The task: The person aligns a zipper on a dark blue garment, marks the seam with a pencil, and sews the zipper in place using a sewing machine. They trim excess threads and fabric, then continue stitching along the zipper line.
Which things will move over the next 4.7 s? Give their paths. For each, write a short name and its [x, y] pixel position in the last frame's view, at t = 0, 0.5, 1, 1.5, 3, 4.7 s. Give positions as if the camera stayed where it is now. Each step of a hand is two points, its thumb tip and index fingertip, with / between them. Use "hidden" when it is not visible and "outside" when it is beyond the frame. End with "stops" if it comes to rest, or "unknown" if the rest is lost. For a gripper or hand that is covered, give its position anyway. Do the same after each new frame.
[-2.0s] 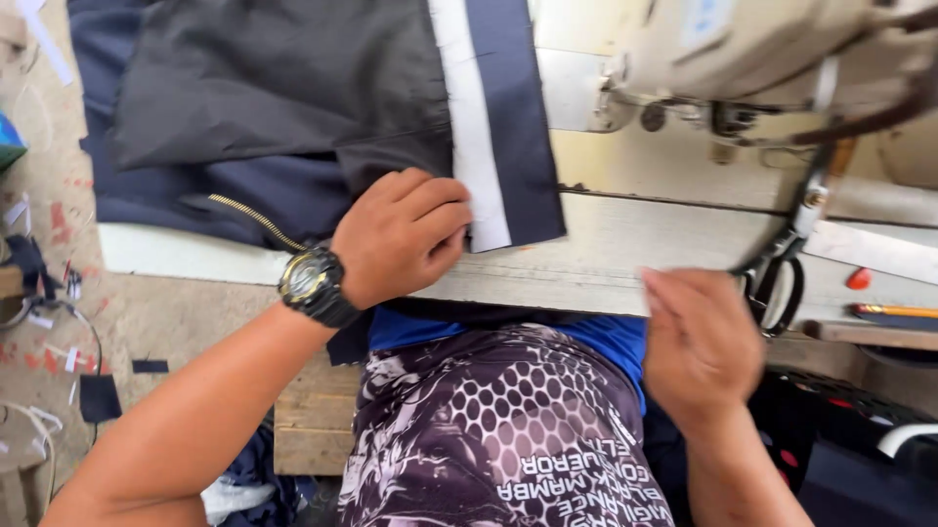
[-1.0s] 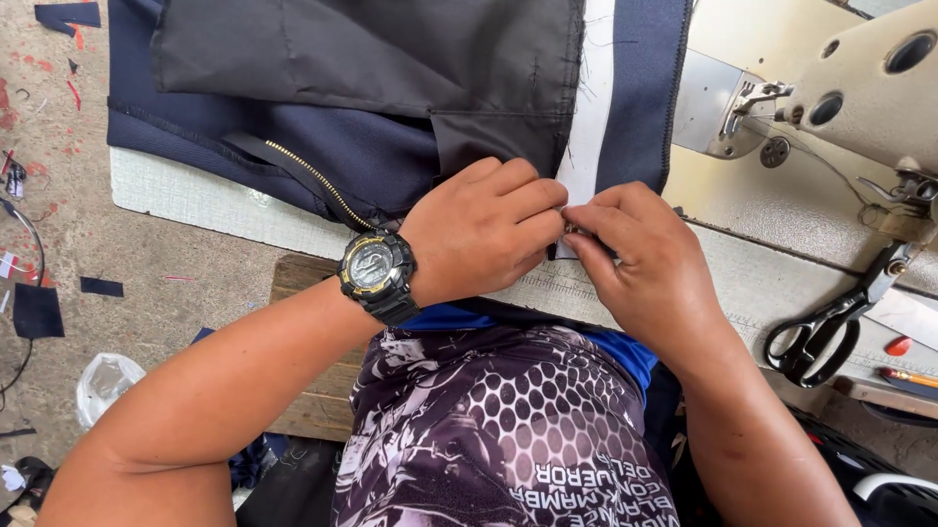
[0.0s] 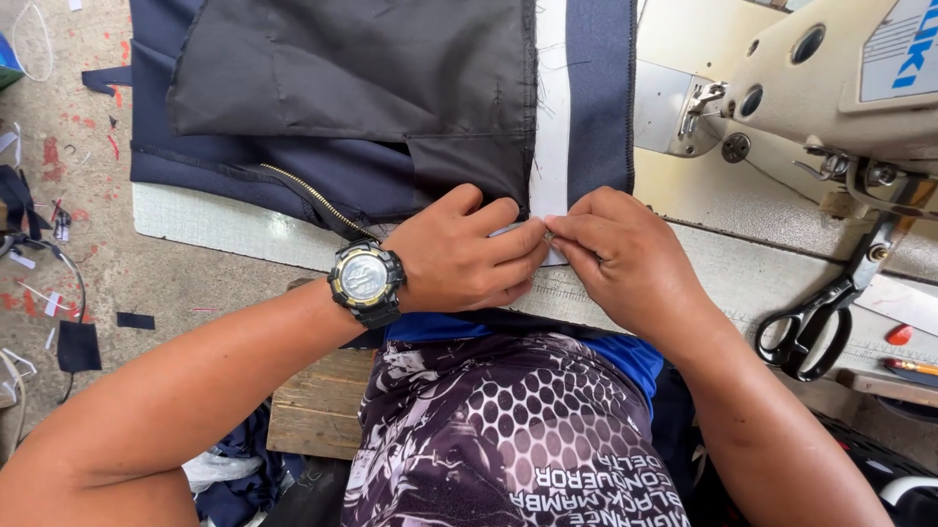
dark blue garment with zipper: [388, 110] [407, 109] [445, 64] [496, 70] [532, 53] [411, 117]
left hand: [536, 277]/[540, 249] [513, 310]/[546, 254] [501, 292]/[547, 246] [509, 291]/[556, 246] [519, 285]/[549, 241] [525, 269]/[544, 244]
right hand: [555, 235]/[551, 225] [560, 238]/[555, 228] [652, 296]/[649, 275] outside outside [897, 365]/[876, 362]

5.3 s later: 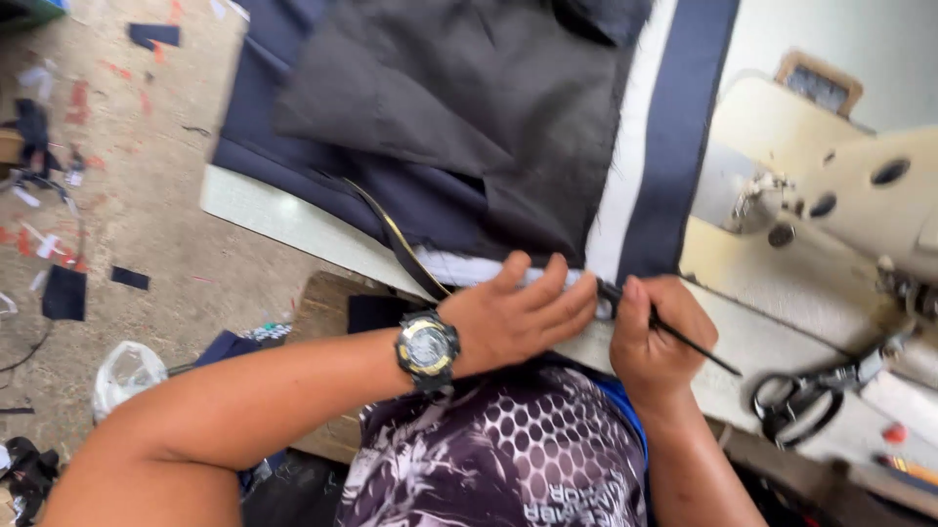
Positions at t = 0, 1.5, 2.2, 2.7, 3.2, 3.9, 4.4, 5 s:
dark blue garment with zipper: [476, 132] [468, 137] [453, 136] [453, 133] [457, 127] [452, 141] [448, 137] [447, 131]
thin black screwdriver: [667, 328] [700, 334] [651, 287] [707, 315] [673, 316] [692, 281] [663, 280] [638, 319]
left hand: [564, 312]/[591, 298] [562, 309]/[599, 296] [565, 299]/[595, 284] [562, 306]/[589, 292] [570, 312]/[596, 295] [548, 315]/[585, 301] [539, 317]/[576, 296] [541, 311]/[574, 293]
right hand: [639, 284]/[626, 307] [680, 280]/[642, 315] [639, 241]/[605, 274] [693, 269]/[657, 302] [621, 263]/[613, 295] [686, 248]/[666, 291] [665, 236]/[639, 303] [647, 291]/[608, 332]

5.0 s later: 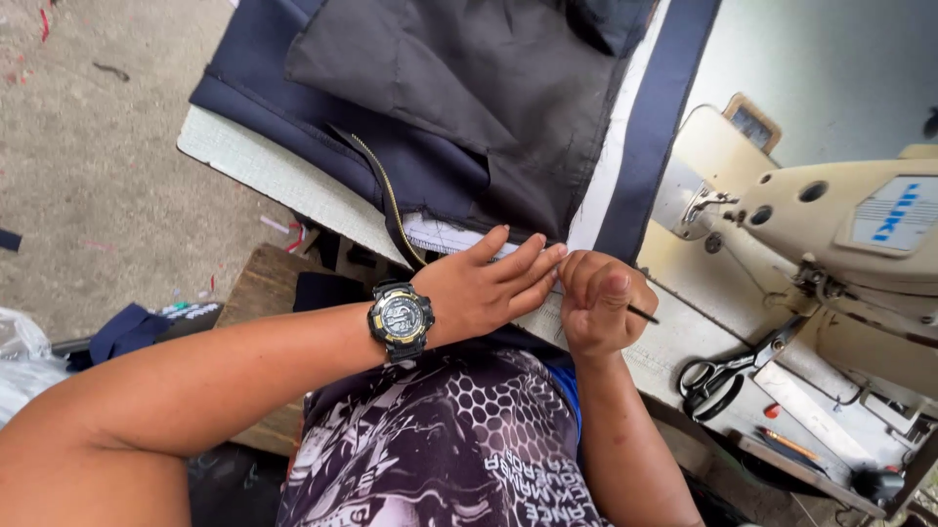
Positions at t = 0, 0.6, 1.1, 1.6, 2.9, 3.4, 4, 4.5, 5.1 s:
thin black screwdriver: [616, 299] [643, 261] [628, 298] [635, 291] [652, 297] [639, 298] [623, 303] [611, 285] [613, 302]
left hand: [521, 292]/[556, 275] [521, 289]/[556, 275] [526, 287]/[560, 268] [519, 293]/[557, 273] [554, 272]/[566, 261] [554, 274]/[552, 265] [560, 263]/[555, 259] [556, 240]/[552, 247] [558, 244]/[559, 244]
right hand: [628, 273]/[585, 311] [676, 231]/[623, 275] [657, 276]/[599, 302] [673, 275]/[612, 302] [719, 275]/[632, 273] [697, 275]/[617, 275] [685, 300]/[606, 291] [669, 288]/[595, 271] [671, 316]/[598, 290]

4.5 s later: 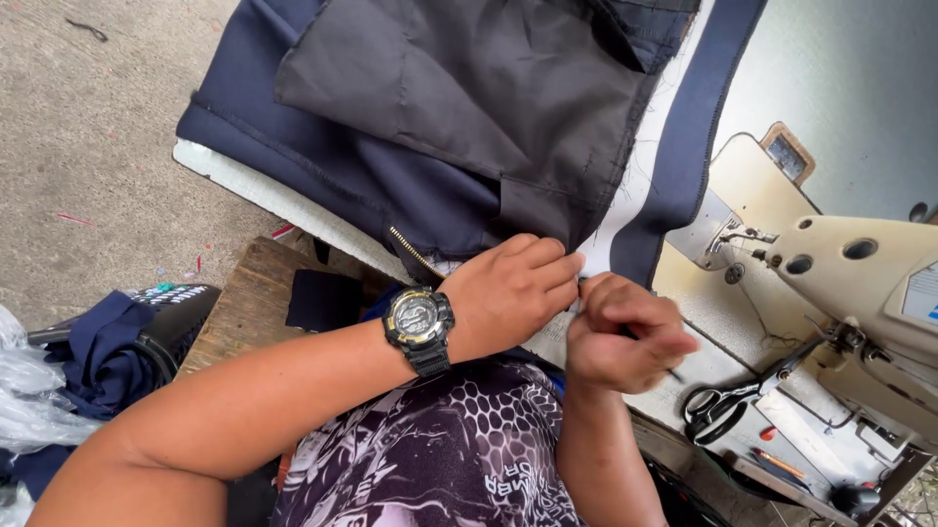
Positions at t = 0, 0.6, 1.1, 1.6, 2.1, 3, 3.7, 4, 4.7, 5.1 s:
dark blue garment with zipper: [469, 124] [470, 132] [472, 116] [470, 121] [457, 129] [454, 130] [450, 137] [448, 139] [454, 123] [459, 119]
thin black screwdriver: [630, 332] [630, 350] [625, 344] [655, 355] [641, 348] [659, 357] [636, 316] [677, 369] [657, 325] [717, 366]
left hand: [577, 284]/[571, 287] [575, 281]/[576, 282] [576, 283]/[575, 286] [572, 290]/[586, 280] [572, 289]/[585, 275] [579, 288]/[599, 270] [593, 275]/[594, 266] [575, 295]/[597, 266] [566, 296]/[588, 269] [566, 300]/[592, 270]
right hand: [693, 343]/[614, 314] [692, 372]/[615, 334] [677, 362]/[605, 322] [730, 377]/[653, 343] [701, 369]/[632, 329] [729, 371]/[648, 336] [701, 335]/[630, 299] [757, 383]/[668, 343] [701, 318]/[620, 305] [823, 386]/[710, 352]

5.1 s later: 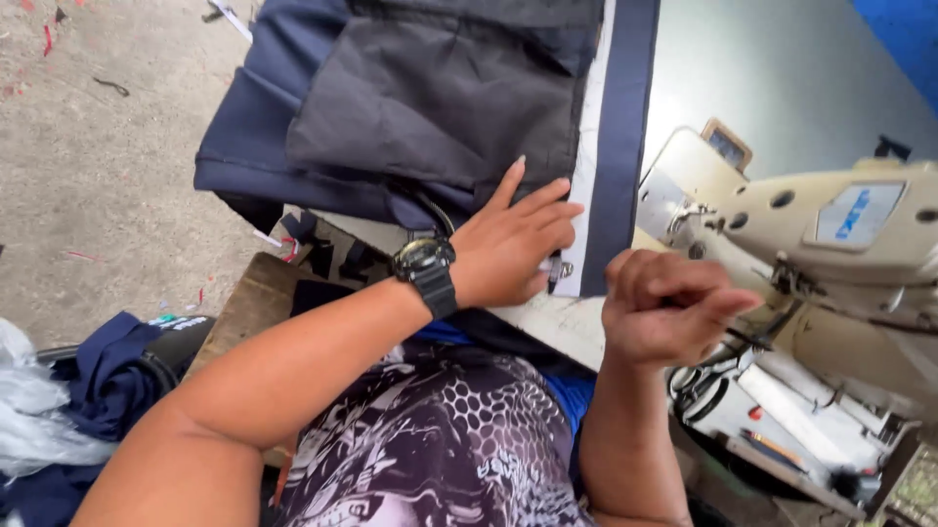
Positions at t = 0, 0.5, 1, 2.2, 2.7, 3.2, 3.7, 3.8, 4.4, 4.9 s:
dark blue garment with zipper: [440, 117] [496, 111] [505, 191] [518, 191] [491, 179] [500, 135] [474, 161] [488, 167] [541, 246] [555, 233]
thin black screwdriver: [667, 300] [651, 303] [780, 490] hidden hidden hidden hidden hidden hidden hidden
left hand: [542, 274]/[561, 242] [551, 280]/[602, 213] [584, 313]/[584, 226] [591, 291]/[575, 252] [558, 291]/[568, 240] [577, 277]/[576, 224] [563, 269]/[598, 206] [574, 258]/[621, 187] [628, 323]/[647, 242] [629, 287]/[638, 267]
right hand: [753, 302]/[660, 289] [667, 268]/[603, 279] [772, 505]/[782, 499] [507, 348]/[508, 324] [545, 352]/[553, 329] [522, 366]/[545, 327] [480, 397]/[467, 336] [483, 387]/[468, 342] [704, 270]/[729, 257] [693, 252]/[699, 263]

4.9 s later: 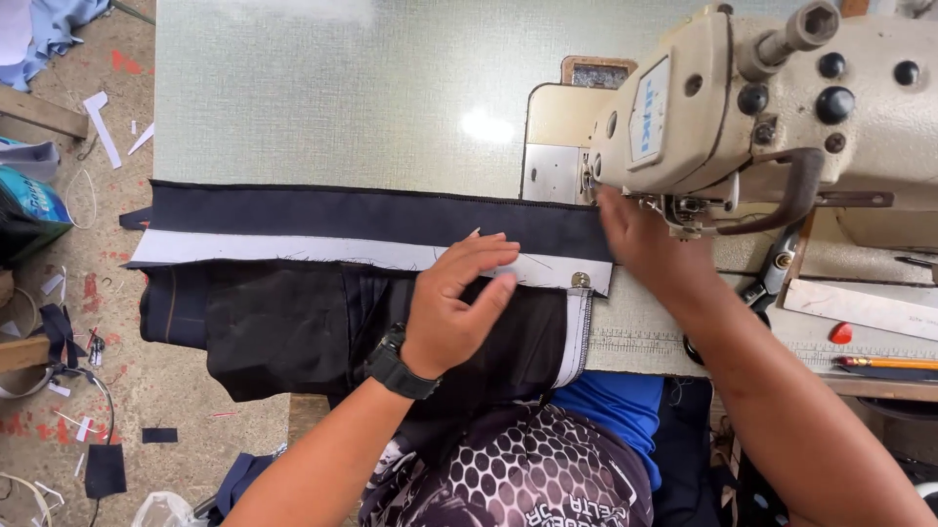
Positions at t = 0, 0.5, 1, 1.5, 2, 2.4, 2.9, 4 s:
dark blue garment with zipper: [366, 285] [349, 285] [361, 281] [372, 277] [368, 278] [367, 277] [366, 274] [368, 266]
left hand: [516, 280]/[517, 255] [469, 239]/[459, 193] [553, 321]/[572, 292] [547, 322]/[573, 291] [547, 320]/[574, 291] [553, 327]/[583, 293] [556, 324]/[573, 285] [556, 324]/[576, 284]
right hand: [595, 201]/[616, 206] [584, 289]/[610, 265] [593, 294]/[607, 286] [594, 294]/[598, 289] [596, 315]/[594, 292] [607, 327]/[641, 263] [603, 280]/[601, 275] [594, 282]/[592, 278]

